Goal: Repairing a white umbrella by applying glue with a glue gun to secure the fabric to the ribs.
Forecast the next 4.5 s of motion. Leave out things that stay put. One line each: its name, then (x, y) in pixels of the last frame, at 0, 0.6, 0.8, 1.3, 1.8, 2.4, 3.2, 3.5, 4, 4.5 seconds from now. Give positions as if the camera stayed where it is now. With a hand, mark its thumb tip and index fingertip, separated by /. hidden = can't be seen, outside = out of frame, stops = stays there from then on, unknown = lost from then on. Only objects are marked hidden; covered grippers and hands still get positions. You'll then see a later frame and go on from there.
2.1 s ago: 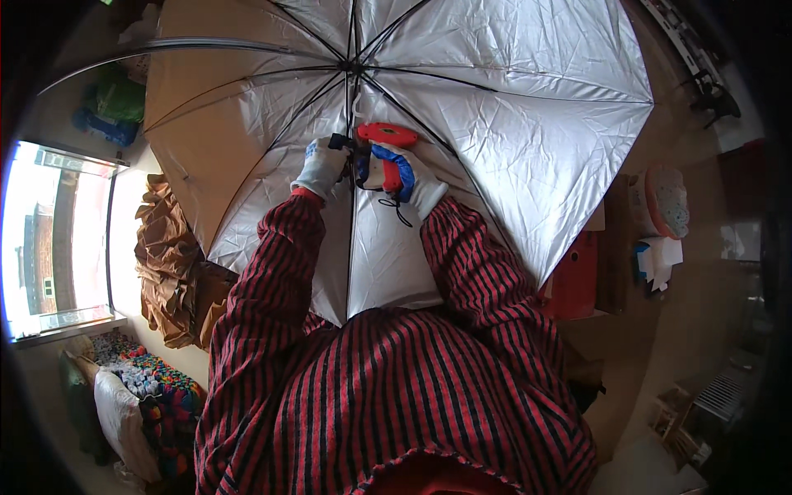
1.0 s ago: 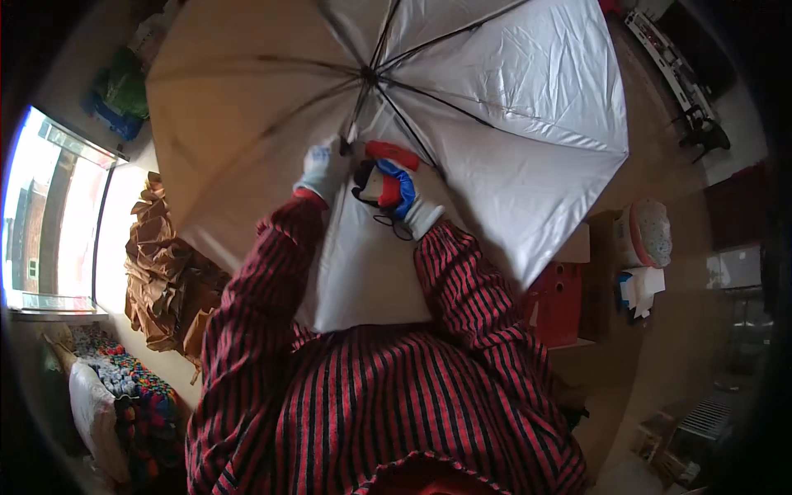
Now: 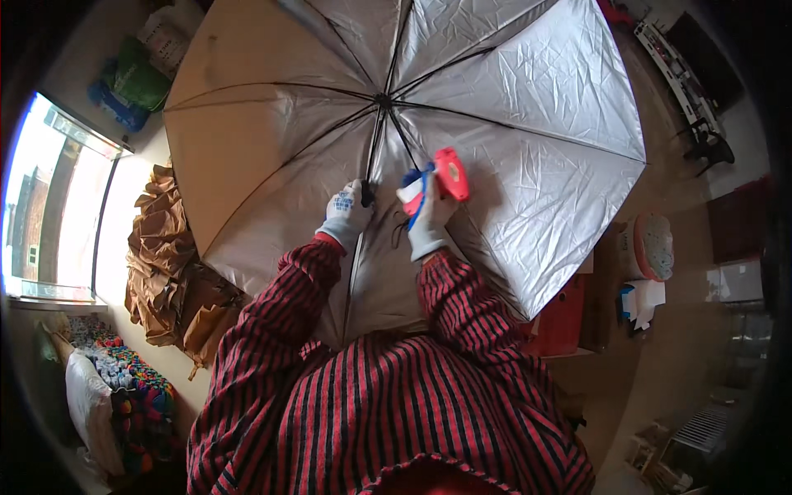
red glue/tagging gun: (449, 177) (401, 173) (401, 171) (392, 178) (402, 171) (404, 172) (395, 179) (404, 176) stops
left hand: (370, 198)/(361, 185) (366, 188)/(357, 175) (368, 176)/(360, 168) (366, 176)/(359, 174) stops
right hand: (428, 172)/(430, 167) (386, 179)/(386, 185) (386, 175)/(386, 182) (377, 186)/(376, 193) (383, 182)/(376, 181) (404, 179)/(385, 184) (382, 185)/(378, 185) (395, 181)/(382, 185) (398, 178)/(385, 186) (388, 174)/(372, 180)

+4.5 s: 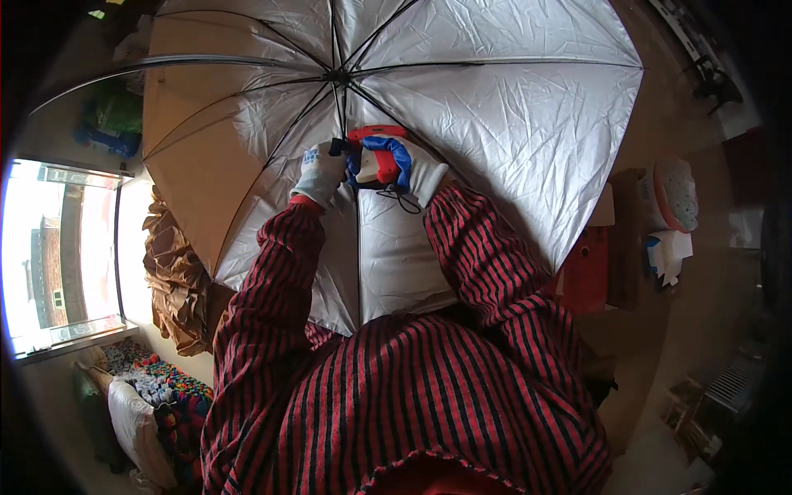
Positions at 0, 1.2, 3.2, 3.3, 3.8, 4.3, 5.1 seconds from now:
red glue/tagging gun: (377, 136) (383, 139) hidden hidden hidden (724, 268) (446, 167)
left hand: (342, 150)/(342, 151) (350, 145)/(343, 148) (341, 201)/(328, 197) (357, 195)/(342, 191) (362, 197)/(345, 189) (366, 195)/(349, 178) (353, 193)/(342, 185)
right hand: (363, 141)/(348, 151) (384, 139)/(367, 143) (564, 275)/(581, 275) (559, 279)/(578, 273) (550, 270)/(553, 268) (666, 211)/(676, 182) (430, 182)/(430, 180)

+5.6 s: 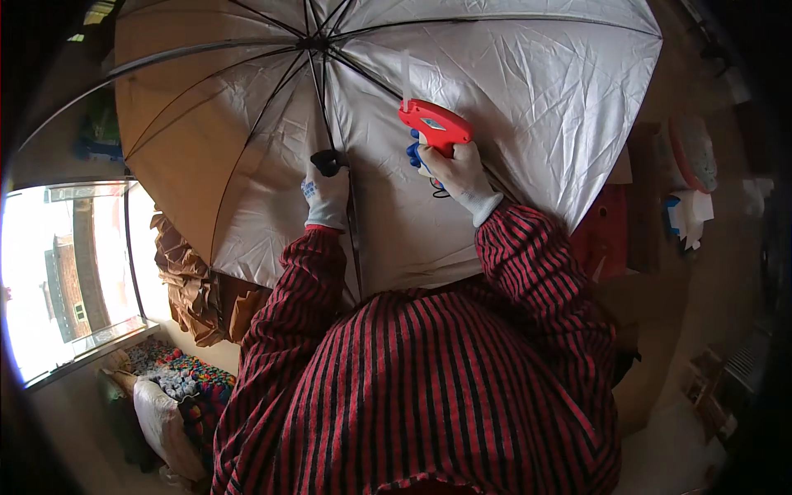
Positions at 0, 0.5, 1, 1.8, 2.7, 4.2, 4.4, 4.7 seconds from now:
open silver-white umbrella: (317, 43) (316, 44) (318, 44) (316, 44) (325, 44) (334, 37) (326, 42) (303, 49)
red glue/tagging gun: (436, 126) (433, 127) (397, 151) (371, 173) (381, 161) hidden hidden hidden
left hand: (345, 163)/(330, 155) (345, 160)/(333, 153) (341, 129)/(335, 130) (341, 131)/(336, 134) (348, 134)/(343, 136) (328, 99)/(326, 95) (320, 108)/(319, 105) (322, 101)/(320, 108)
right hand: (423, 145)/(422, 138) (421, 145)/(419, 140) (379, 166)/(380, 172) (356, 188)/(356, 189) (366, 174)/(360, 177) (594, 251)/(602, 251) (586, 259)/(593, 259) (606, 240)/(601, 236)

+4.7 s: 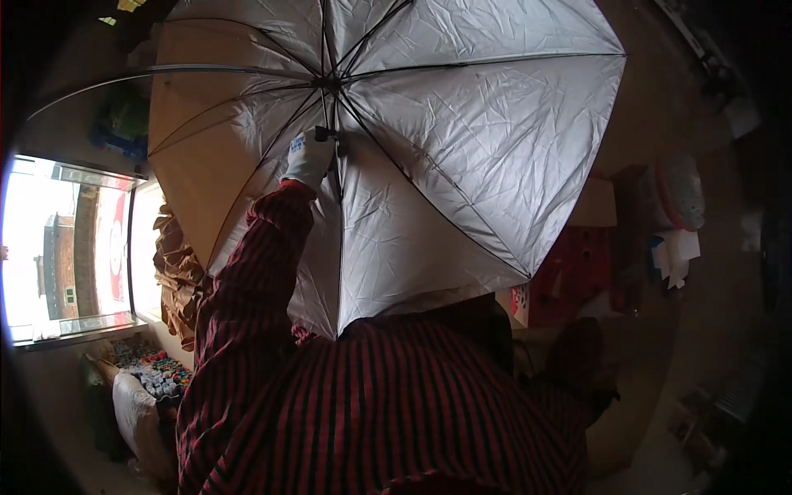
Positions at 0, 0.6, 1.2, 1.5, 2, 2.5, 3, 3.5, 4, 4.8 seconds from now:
open silver-white umbrella: (329, 83) (351, 80) (352, 77) (349, 78) stops
red glue/tagging gun: hidden (424, 141) (387, 148) (378, 136) (368, 147) (377, 145) (379, 143) (377, 142) stops
left hand: (339, 132)/(337, 138) (353, 131)/(346, 133) (353, 140)/(347, 140) (350, 149)/(348, 148) (341, 153)/(341, 152) (341, 151)/(344, 150) (338, 148)/(343, 149) (339, 148)/(341, 153) (337, 149)/(338, 150) (346, 151)/(346, 154)
right hand: (593, 292)/(589, 288) (399, 154)/(405, 146) (378, 160)/(382, 155) (368, 148)/(369, 153) (359, 157)/(364, 163) (365, 157)/(358, 154) (373, 152)/(363, 157) (371, 148)/(360, 153) (366, 166)/(358, 156) (359, 158)/(360, 156)

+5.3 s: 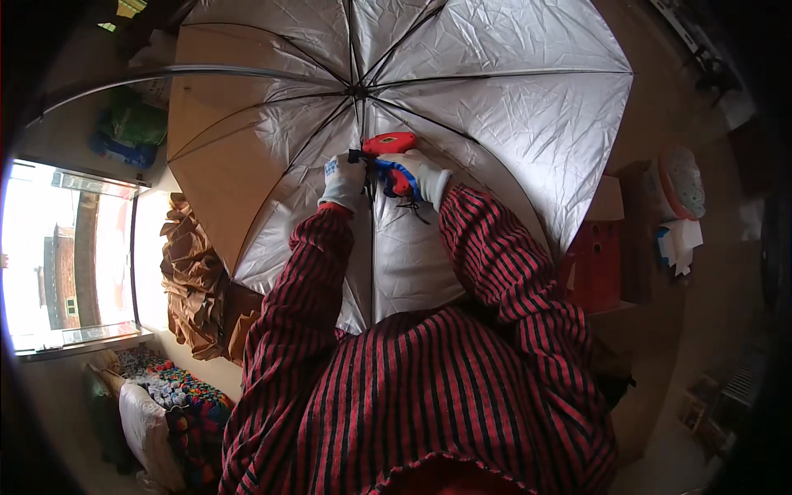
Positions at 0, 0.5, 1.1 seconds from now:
red glue/tagging gun: (390, 146) (452, 196) (531, 213)
right hand: (379, 174)/(376, 169) (455, 209)/(440, 215) (531, 226)/(507, 220)

